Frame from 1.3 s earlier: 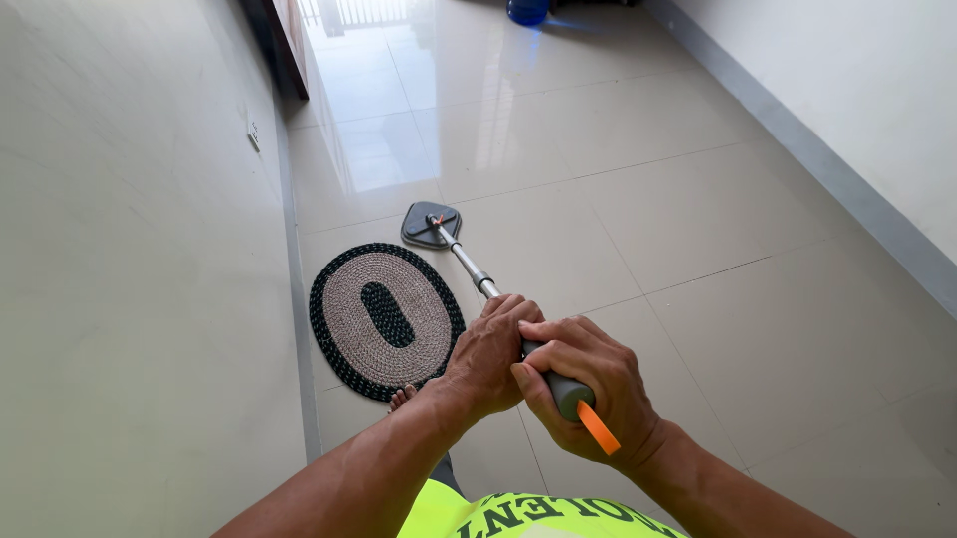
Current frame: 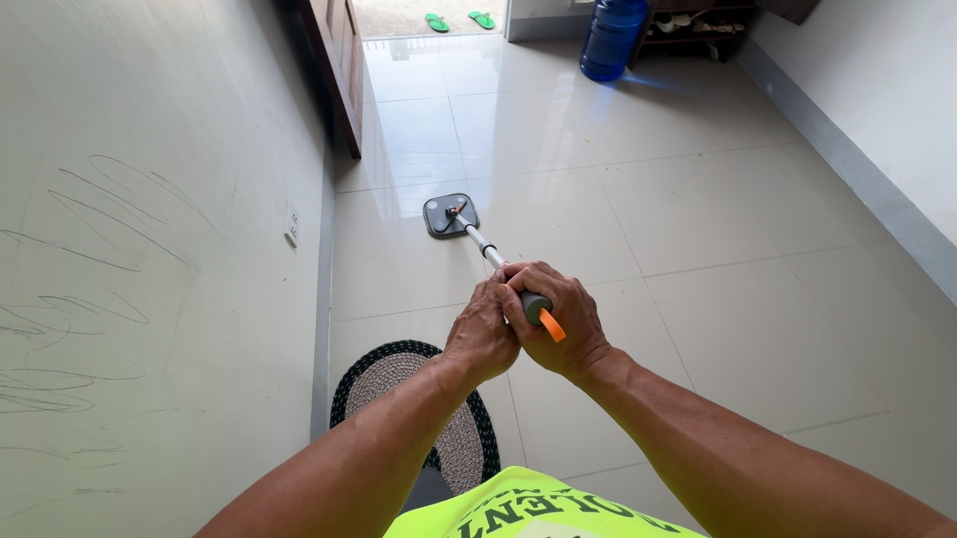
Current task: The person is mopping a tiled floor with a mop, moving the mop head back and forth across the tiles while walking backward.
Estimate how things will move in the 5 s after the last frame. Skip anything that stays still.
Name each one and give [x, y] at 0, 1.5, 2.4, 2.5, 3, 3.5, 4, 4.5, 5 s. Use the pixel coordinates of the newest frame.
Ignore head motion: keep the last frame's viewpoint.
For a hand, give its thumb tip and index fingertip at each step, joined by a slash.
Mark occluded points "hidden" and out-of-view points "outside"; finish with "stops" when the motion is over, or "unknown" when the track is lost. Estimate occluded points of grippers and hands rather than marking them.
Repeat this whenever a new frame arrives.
flat mop with metal pole and grey grip: [489, 253] [435, 52] [449, 108] [443, 97] [404, 31] outside [421, 33] [461, 37] [435, 1]
left hand: [521, 315]/[518, 276] [450, 142]/[432, 123] [494, 181]/[494, 158] [487, 168]/[486, 147] [437, 84]/[437, 67] [406, 54]/[397, 29] [449, 75]/[446, 48] [507, 101]/[506, 83] [453, 67]/[430, 45]
right hand: [502, 294]/[510, 295] [446, 69]/[456, 69] [464, 153]/[473, 147] [455, 136]/[466, 133] [408, 55]/[416, 51] [395, 31]/[401, 28] [432, 58]/[437, 53] [470, 56]/[479, 57] [448, 21]/[455, 27]

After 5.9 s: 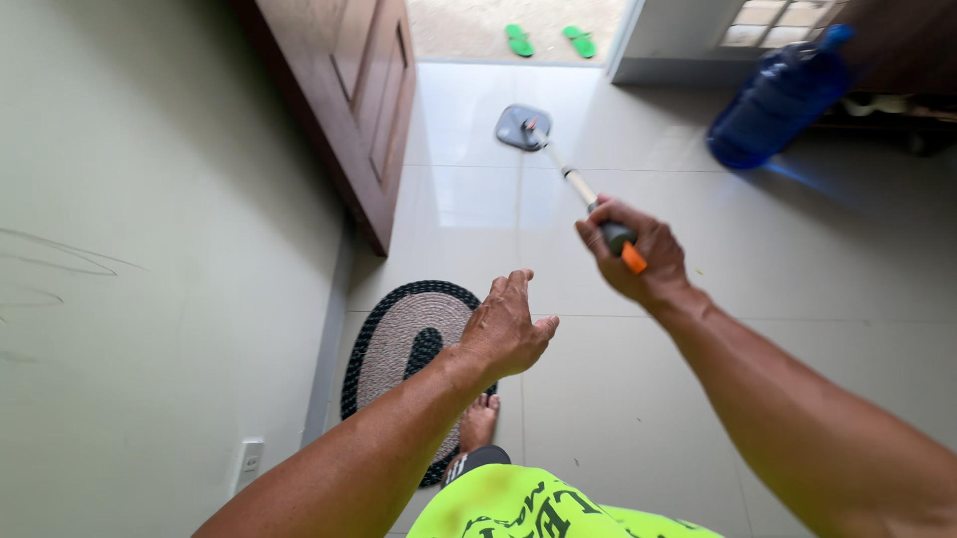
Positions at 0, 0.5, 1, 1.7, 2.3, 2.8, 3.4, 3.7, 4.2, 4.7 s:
flat mop with metal pole and grey grip: [571, 176] outside outside hidden hidden hidden outside outside hidden hidden
left hand: [549, 323]/[522, 274] outside outside outside unknown
right hand: [579, 229]/[591, 226] outside outside unknown

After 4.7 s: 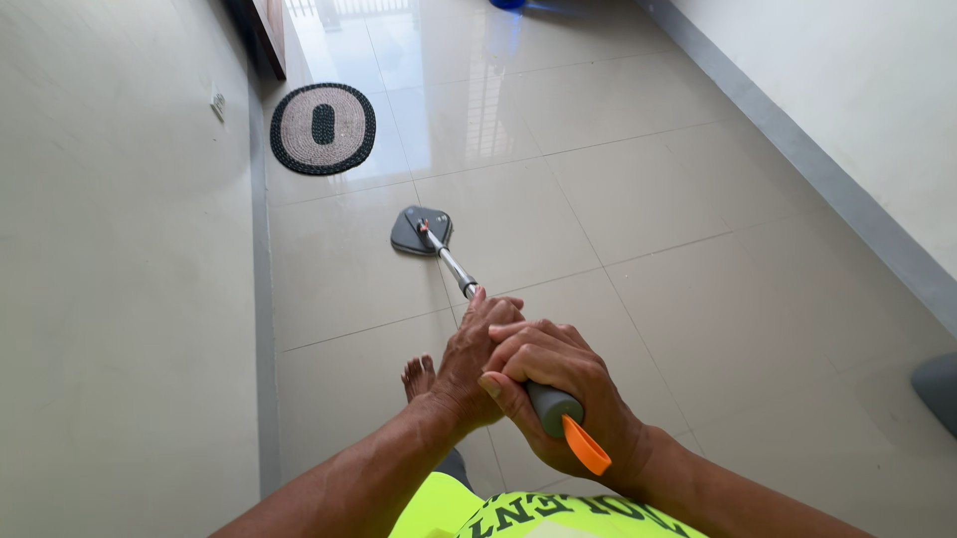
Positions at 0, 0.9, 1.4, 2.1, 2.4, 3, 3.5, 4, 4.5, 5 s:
flat mop with metal pole and grey grip: [467, 284] [435, 84] [449, 167] [443, 233] [451, 199] [450, 188] [444, 314] [442, 354] [444, 226] [464, 197]
left hand: [538, 362]/[527, 331] [454, 166]/[445, 132] [485, 232]/[483, 191] [532, 302]/[517, 289] [518, 260]/[518, 240] [477, 261]/[455, 201] [498, 401]/[515, 353] [539, 458]/[547, 380] [476, 285]/[480, 237] [485, 277]/[465, 224]
right hand: [483, 388]/[503, 385] [439, 142]/[451, 139] [466, 219]/[481, 212] [454, 314]/[485, 309] [469, 237]/[485, 250] [458, 235]/[466, 233] [465, 421]/[482, 401] [474, 471]/[490, 450] [474, 292]/[482, 285] [465, 244]/[473, 241]

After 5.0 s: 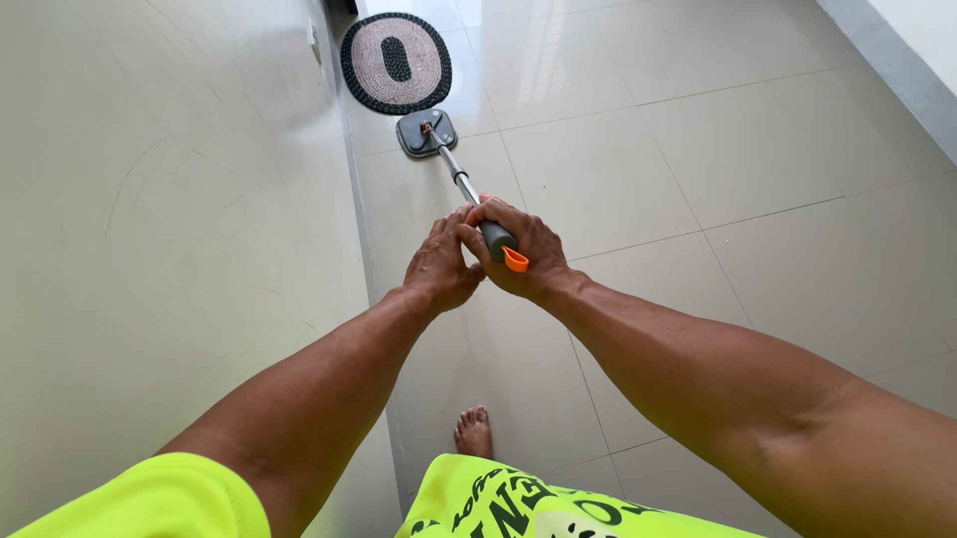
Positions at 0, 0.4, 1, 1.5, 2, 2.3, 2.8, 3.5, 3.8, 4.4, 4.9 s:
flat mop with metal pole and grey grip: [461, 178] [450, 306] outside [408, 398] [458, 200] [449, 188] [405, 359] [365, 518] [407, 328] [460, 149] [461, 240]
left hand: [485, 268]/[467, 205] [489, 352]/[491, 315] outside [490, 468]/[477, 459] [466, 308]/[437, 261] [477, 316]/[428, 263] [465, 399]/[458, 363] outside/[461, 527] [470, 373]/[467, 343] [489, 312]/[461, 260] [486, 334]/[444, 277]
right hand: [458, 236]/[469, 230] [446, 404]/[468, 382] outside outside [474, 247]/[482, 240] [450, 230]/[458, 230] [406, 478]/[427, 457] outside [432, 435]/[443, 434] [463, 182]/[470, 177] [468, 314]/[477, 296]

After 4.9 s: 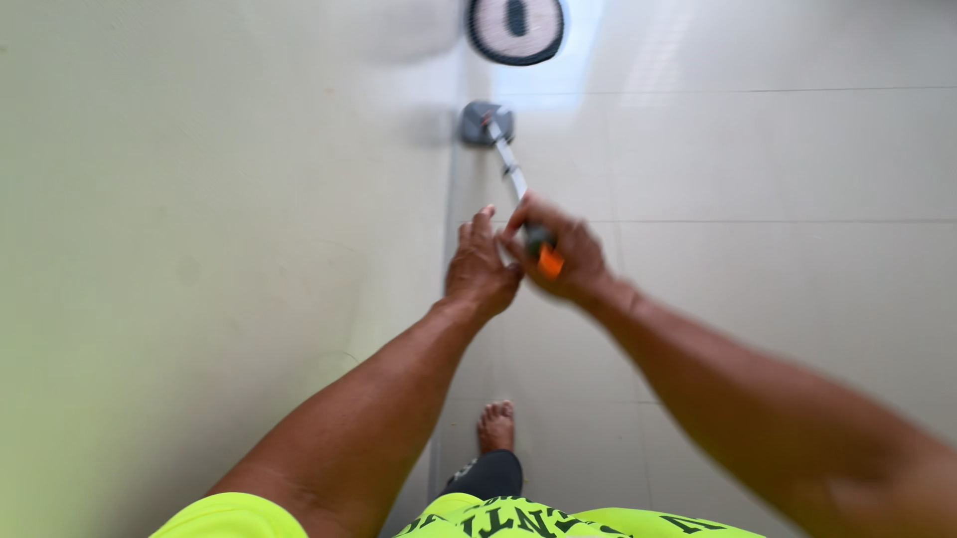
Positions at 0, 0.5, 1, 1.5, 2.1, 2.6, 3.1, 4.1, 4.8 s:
flat mop with metal pole and grey grip: [510, 170] [346, 385] [388, 366] [483, 164] [505, 140] [398, 335] [276, 499] [510, 132] [467, 271]
left hand: [518, 268]/[488, 210] [428, 418]/[411, 418] [473, 423]/[459, 423] [491, 282]/[471, 227] [504, 289]/[470, 231] [455, 394]/[450, 347] [402, 529]/[388, 517] [514, 333]/[466, 276] [499, 370]/[472, 302]
right hand: [505, 242]/[516, 227] outside/[324, 526] [328, 536]/[353, 530] [482, 221]/[496, 210] [496, 169]/[511, 169] [375, 453]/[402, 440] outside [494, 155]/[511, 152] [484, 357]/[496, 349]

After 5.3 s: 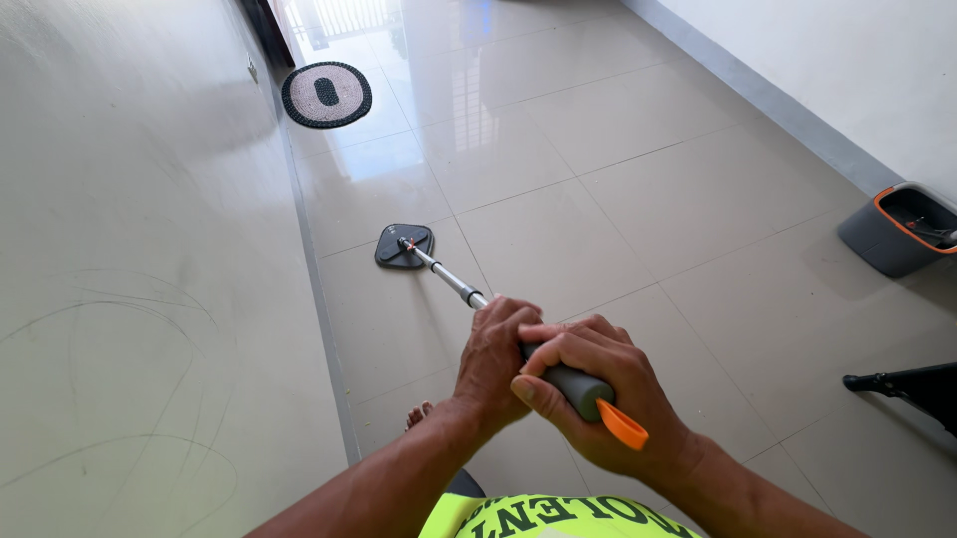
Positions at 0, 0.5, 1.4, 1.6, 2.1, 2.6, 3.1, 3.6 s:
flat mop with metal pole and grey grip: [474, 299] [486, 201] [480, 59] [483, 77] [504, 268] [527, 379] [438, 153] [443, 48]
left hand: [552, 356]/[542, 339] [542, 270]/[540, 251] [506, 185]/[476, 163] [512, 185]/[479, 160] [543, 359]/[550, 295] [624, 494]/[618, 474] [478, 223]/[466, 181] [461, 192]/[440, 174]
right hand: [515, 393]/[533, 377] [510, 274]/[527, 269] [480, 86]/[486, 84] [492, 126]/[498, 118] [546, 380]/[562, 359] [585, 537]/outside [469, 204]/[479, 203] [445, 68]/[452, 69]

